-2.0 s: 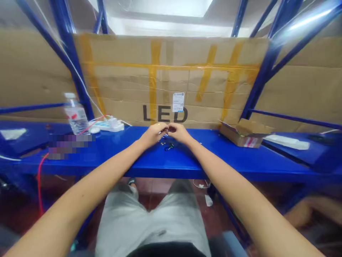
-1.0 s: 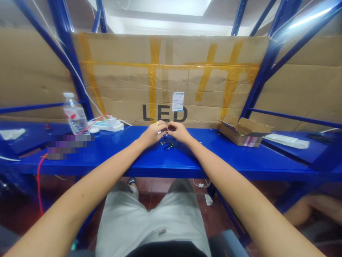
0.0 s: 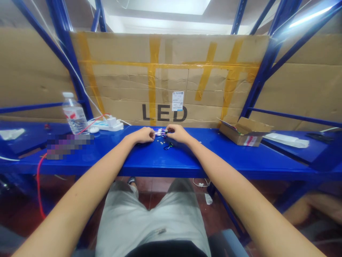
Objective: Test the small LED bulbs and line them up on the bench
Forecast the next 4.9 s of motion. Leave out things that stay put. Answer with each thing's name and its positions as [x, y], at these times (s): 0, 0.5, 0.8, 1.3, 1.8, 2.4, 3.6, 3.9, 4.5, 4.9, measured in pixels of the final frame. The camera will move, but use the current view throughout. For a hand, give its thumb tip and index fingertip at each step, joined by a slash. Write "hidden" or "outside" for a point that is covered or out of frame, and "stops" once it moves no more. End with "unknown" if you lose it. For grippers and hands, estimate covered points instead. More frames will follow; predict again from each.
green mini LED flashlight: hidden hidden hidden hidden hidden hidden [163, 132] [163, 132] [160, 125] [163, 128]
left hand: [151, 140]/[153, 141] [155, 136]/[157, 137] [164, 132]/[166, 131] [164, 133]/[167, 131] [162, 131]/[166, 130] [157, 141]/[158, 142] [164, 132]/[164, 132] [164, 129]/[163, 129] [163, 126]/[162, 125] [165, 130]/[166, 129]
right hand: [168, 135]/[166, 133] [169, 135]/[166, 134] [169, 135]/[165, 134] [168, 135]/[165, 134] [168, 135]/[167, 134] [167, 137]/[166, 135] [165, 135]/[164, 136] [166, 133]/[164, 132] [177, 136]/[176, 136] [169, 127]/[168, 127]

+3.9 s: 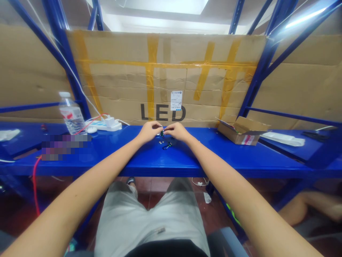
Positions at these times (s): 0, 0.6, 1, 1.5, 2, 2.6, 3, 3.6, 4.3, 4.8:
left hand: [163, 129]/[162, 129] [161, 126]/[161, 125] [164, 130]/[165, 129] [163, 128]/[162, 136] [164, 132]/[164, 133] [165, 133]/[164, 132] [163, 132]/[163, 134] stops
right hand: [165, 133]/[163, 132] [176, 136]/[175, 136] [167, 127]/[167, 127] [167, 130]/[166, 132] [167, 131]/[168, 134] stops

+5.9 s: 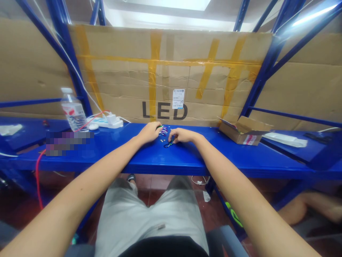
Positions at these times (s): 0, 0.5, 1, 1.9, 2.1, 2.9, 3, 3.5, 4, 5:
flashlight end cap with black clip: [173, 140] [172, 131] [166, 133] hidden hidden [171, 127] [171, 126] hidden hidden hidden
left hand: [162, 127]/[163, 129] [161, 129]/[163, 127] [161, 132]/[163, 132] [162, 131]/[164, 133] [163, 130]/[164, 133] [162, 130]/[162, 131] [164, 129]/[163, 130] [164, 128]/[164, 128] [160, 125]/[163, 124] [152, 112]/[162, 117]
right hand: [176, 143]/[169, 143] [173, 132]/[169, 131] [167, 133]/[165, 137] [167, 134]/[165, 137] [167, 134]/[164, 137] [171, 126]/[170, 128] [172, 125]/[171, 126] [166, 130]/[167, 128] [168, 132]/[167, 127] [166, 124]/[167, 125]

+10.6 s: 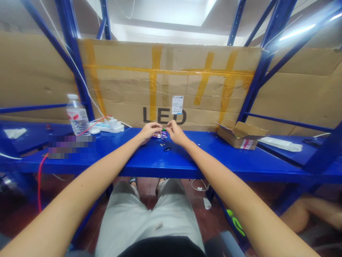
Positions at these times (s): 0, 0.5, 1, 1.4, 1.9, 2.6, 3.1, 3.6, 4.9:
green mini LED flashlight: [164, 129] [160, 138] [157, 138] [157, 138] [157, 138] hidden hidden hidden hidden
left hand: [163, 128]/[162, 127] [156, 138]/[156, 137] [153, 140]/[152, 139] [151, 135]/[147, 136] [156, 137]/[155, 136] [163, 144]/[164, 144] [161, 145]/[163, 145] [165, 136]/[166, 135] [165, 135]/[166, 135]
right hand: [166, 128]/[167, 127] [166, 138]/[163, 138] [164, 141]/[164, 143] [167, 137]/[166, 139] [165, 136]/[165, 137] [170, 135]/[169, 133] [169, 141]/[167, 137] [170, 141]/[167, 138] [170, 136]/[166, 135]

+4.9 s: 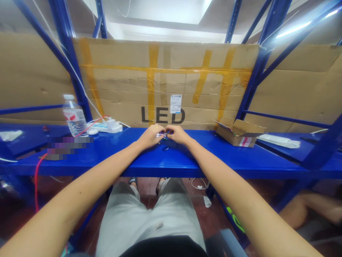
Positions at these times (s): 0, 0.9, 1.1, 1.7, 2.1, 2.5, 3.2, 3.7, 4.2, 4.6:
left hand: [164, 135]/[165, 134] [163, 133]/[164, 132] [163, 132]/[164, 133] [163, 130]/[166, 130] [163, 130]/[166, 130] [163, 130]/[166, 130] [163, 131]/[166, 130] [158, 132]/[160, 131] [157, 143]/[161, 143] [155, 142]/[157, 142]
right hand: [169, 135]/[165, 134] [168, 131]/[163, 131] [168, 132]/[164, 131] [167, 132]/[164, 131] [167, 132]/[164, 131] [167, 131]/[164, 131] [168, 132]/[165, 130] [168, 135]/[165, 133] [165, 140]/[166, 136] [166, 144]/[163, 140]

